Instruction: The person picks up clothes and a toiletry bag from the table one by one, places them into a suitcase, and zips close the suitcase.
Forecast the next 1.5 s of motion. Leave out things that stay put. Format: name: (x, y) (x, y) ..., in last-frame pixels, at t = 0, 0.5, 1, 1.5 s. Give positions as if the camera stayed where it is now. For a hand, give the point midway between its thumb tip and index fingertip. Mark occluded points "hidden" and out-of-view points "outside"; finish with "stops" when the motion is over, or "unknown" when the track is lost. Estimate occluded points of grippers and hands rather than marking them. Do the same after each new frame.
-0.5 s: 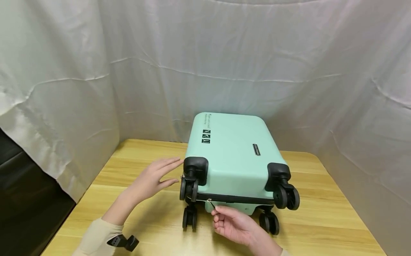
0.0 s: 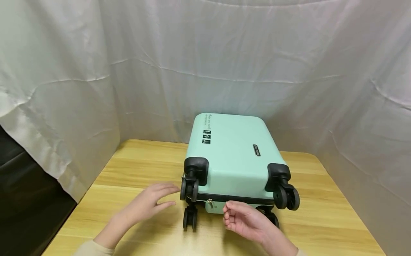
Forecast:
left hand: (179, 196) (200, 215) (213, 212) unknown
right hand: (227, 206) (239, 193) (240, 158) unknown

